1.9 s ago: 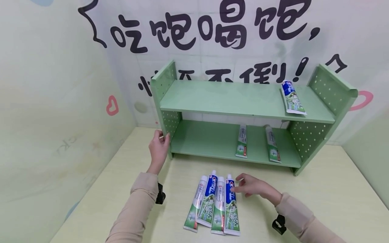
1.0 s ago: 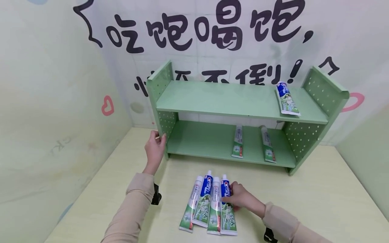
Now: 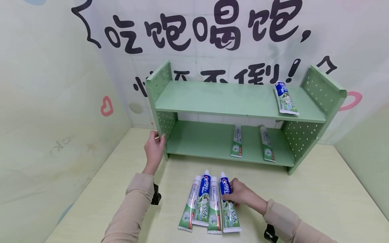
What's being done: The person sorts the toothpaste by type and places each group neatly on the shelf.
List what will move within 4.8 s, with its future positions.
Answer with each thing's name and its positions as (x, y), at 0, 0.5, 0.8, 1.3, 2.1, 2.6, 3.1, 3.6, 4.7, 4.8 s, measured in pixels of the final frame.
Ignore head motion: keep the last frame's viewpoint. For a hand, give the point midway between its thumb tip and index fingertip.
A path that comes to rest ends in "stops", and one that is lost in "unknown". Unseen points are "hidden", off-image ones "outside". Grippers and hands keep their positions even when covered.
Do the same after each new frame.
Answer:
blue and green Crest toothpaste tube: (229, 203) (233, 193) (234, 189) (237, 178) (241, 166) (245, 154) (246, 140) (245, 124) (242, 97) (242, 97)
right hand: (219, 192) (223, 182) (224, 177) (226, 165) (232, 153) (236, 140) (236, 128) (236, 112) (233, 93) (234, 92)

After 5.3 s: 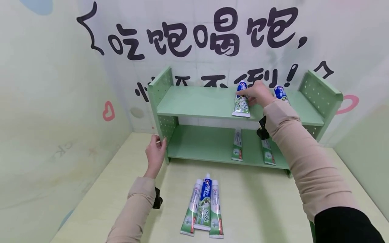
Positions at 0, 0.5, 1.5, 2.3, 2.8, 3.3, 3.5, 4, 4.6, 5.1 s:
right hand: (238, 93) (238, 93) (239, 86) (227, 87) (218, 99) (212, 121) (211, 129) (211, 143) (209, 156) (206, 169)

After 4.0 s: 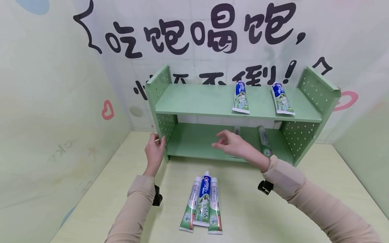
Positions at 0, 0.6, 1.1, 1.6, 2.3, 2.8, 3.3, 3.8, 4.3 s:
slim white and green toothpaste tube: (215, 205) (215, 205) (215, 205) (215, 205) (214, 206) (215, 200) (213, 179) (213, 160) (213, 146)
right hand: (209, 141) (207, 153) (205, 167) (206, 182) (205, 190) (206, 184) (205, 163) (206, 146) (206, 135)

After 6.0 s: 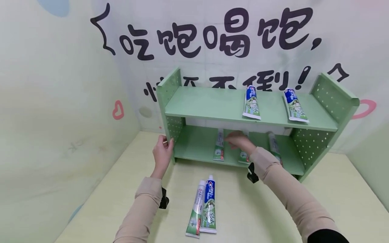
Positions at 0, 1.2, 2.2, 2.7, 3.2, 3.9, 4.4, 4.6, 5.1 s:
blue and green Crest toothpaste tube: (210, 205) (210, 205) (210, 205) (209, 204) (209, 203) (213, 199) (215, 192) (216, 190) (215, 184)
right hand: (219, 138) (213, 157) (205, 180) (202, 189) (202, 185) (206, 182) (207, 175) (205, 175) (205, 168)

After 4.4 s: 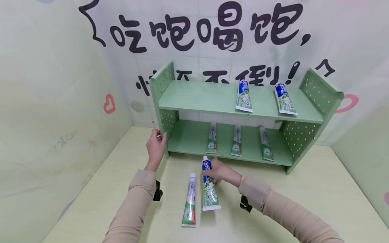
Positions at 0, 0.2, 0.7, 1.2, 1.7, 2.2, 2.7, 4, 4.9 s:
blue and green Crest toothpaste tube: (209, 184) (210, 182) (209, 176) (208, 170) (207, 163) (205, 156) (202, 147) (200, 103) (198, 98)
right hand: (200, 169) (199, 168) (199, 161) (198, 154) (197, 148) (194, 140) (190, 133) (193, 93) (193, 91)

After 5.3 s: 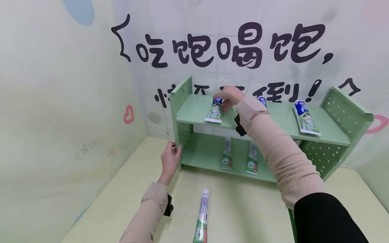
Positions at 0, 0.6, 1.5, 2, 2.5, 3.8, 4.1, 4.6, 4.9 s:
slim white and green toothpaste tube: (202, 218) (202, 218) (202, 218) (202, 218) (202, 218) (202, 216) (204, 216) (205, 198) (206, 187)
right hand: (212, 98) (212, 101) (208, 142) (204, 161) (201, 183) (196, 200) (196, 201) (196, 188) (197, 176)

